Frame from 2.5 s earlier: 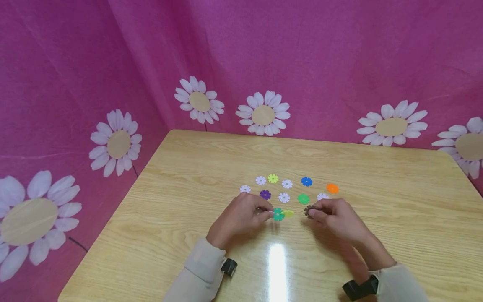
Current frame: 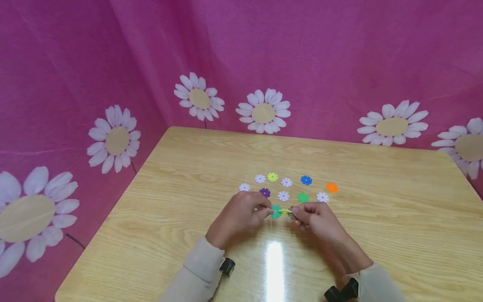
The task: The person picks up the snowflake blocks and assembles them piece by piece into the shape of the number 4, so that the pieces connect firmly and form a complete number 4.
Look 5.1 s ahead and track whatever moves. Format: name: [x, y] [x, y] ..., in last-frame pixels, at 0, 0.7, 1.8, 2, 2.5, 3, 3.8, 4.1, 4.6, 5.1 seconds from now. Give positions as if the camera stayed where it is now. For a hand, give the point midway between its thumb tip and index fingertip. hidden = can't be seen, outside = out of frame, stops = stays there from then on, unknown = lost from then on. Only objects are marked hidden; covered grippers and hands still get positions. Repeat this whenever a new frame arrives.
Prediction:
chain of interlocked snowflake blocks (white, teal, yellow): [275, 211] [263, 211] [255, 217] [254, 217] [254, 218] [253, 218] [254, 217] [255, 217] stops
brown snowflake block: [292, 212] [280, 215] [270, 206] [270, 206] [269, 206] [269, 208] [269, 207] [271, 207] [272, 209] [274, 212]
white snowflake block: [283, 195] [283, 195] [283, 195] [282, 195] [282, 196] [284, 197] [288, 203] [289, 205] [286, 208] [285, 210]
left hand: [274, 208] [272, 213] [264, 210] [264, 210] [263, 210] [262, 210] [263, 210] [263, 211] stops
right hand: [294, 211] [281, 212] [286, 192] [284, 195] [284, 197] [286, 196] [289, 204] [289, 205] [286, 209] [284, 211]

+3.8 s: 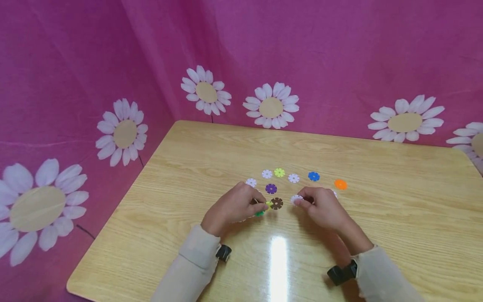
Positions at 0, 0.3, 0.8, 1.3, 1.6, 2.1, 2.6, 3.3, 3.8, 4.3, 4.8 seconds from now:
chain of interlocked snowflake blocks (white, teal, yellow): [260, 213] [261, 213] [262, 215] [264, 216] [265, 215] [267, 212] [273, 208] [269, 212] [278, 209] [278, 212] [273, 215]
brown snowflake block: [276, 203] [278, 204] [279, 206] [281, 208] [281, 210] [282, 210] [284, 210] [288, 214] [297, 213] [297, 216] [291, 220]
white snowflake block: [296, 200] [296, 202] [294, 204] [292, 207] [291, 208] [292, 208] [293, 208] [297, 213] [307, 212] [306, 215] [300, 222]
left hand: [269, 207] [270, 207] [271, 208] [272, 210] [271, 210] [271, 207] [274, 206] [273, 203] [259, 201] [256, 207] [252, 207]
right hand: [296, 200] [296, 202] [293, 206] [291, 207] [291, 207] [292, 208] [291, 209] [296, 213] [305, 212] [304, 216] [299, 218]

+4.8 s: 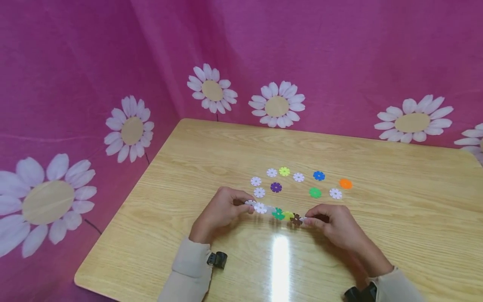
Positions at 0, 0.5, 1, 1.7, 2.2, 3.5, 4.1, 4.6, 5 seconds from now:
chain of interlocked snowflake blocks (white, teal, yellow): [278, 214] [279, 214] [282, 216] [283, 216] [283, 212] [284, 208] [283, 211] [283, 211] [262, 203]
light green snowflake block: [315, 193] [315, 193] [314, 191] [314, 191] [313, 192] [288, 196] [272, 203] [268, 204] [268, 206]
right hand: [305, 217] [315, 191] [314, 192] [314, 192] [313, 191] [291, 195] [277, 200] stops

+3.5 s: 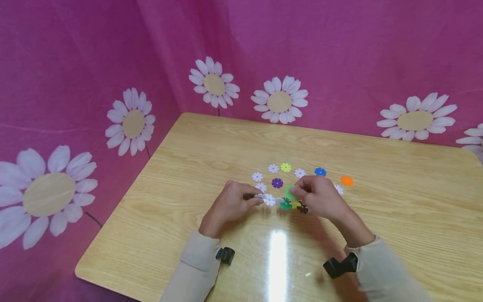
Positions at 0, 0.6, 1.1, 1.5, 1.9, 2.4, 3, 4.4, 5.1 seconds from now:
chain of interlocked snowflake blocks (white, teal, yellow): [286, 204] [285, 207] [285, 207] [264, 199] [263, 198] [263, 201] [285, 204] [282, 207] [281, 207]
light green snowflake block: [291, 192] [275, 199] [271, 200] [271, 202] [271, 202] [270, 205] [269, 201] [265, 201] [263, 200]
right hand: [293, 191] [279, 196] [277, 198] [277, 198] [276, 198] [274, 201] [287, 190] [337, 186] [333, 194]

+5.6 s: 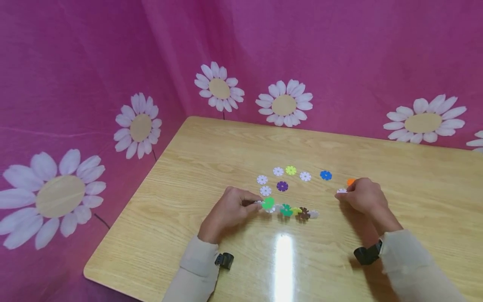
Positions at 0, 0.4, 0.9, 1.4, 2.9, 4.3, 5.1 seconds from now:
white snowflake block: [342, 191] [342, 193] [338, 192] [319, 190] [282, 199] stops
right hand: [339, 197] [341, 196] [335, 193] [317, 191] [284, 198] [281, 197] [279, 199]

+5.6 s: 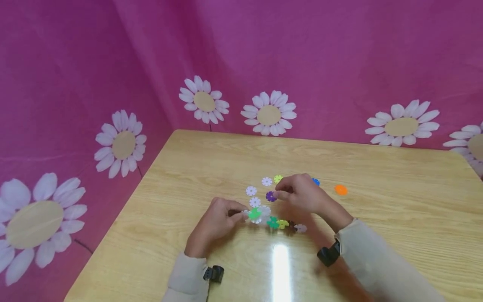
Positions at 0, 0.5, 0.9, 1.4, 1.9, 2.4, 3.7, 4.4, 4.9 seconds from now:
purple snowflake block: [271, 196] [271, 197] [270, 197] [271, 197] [273, 197] [279, 197] [273, 211] stops
right hand: [276, 193] [274, 191] [272, 195] [273, 198] [275, 196] [281, 199] [274, 208] stops

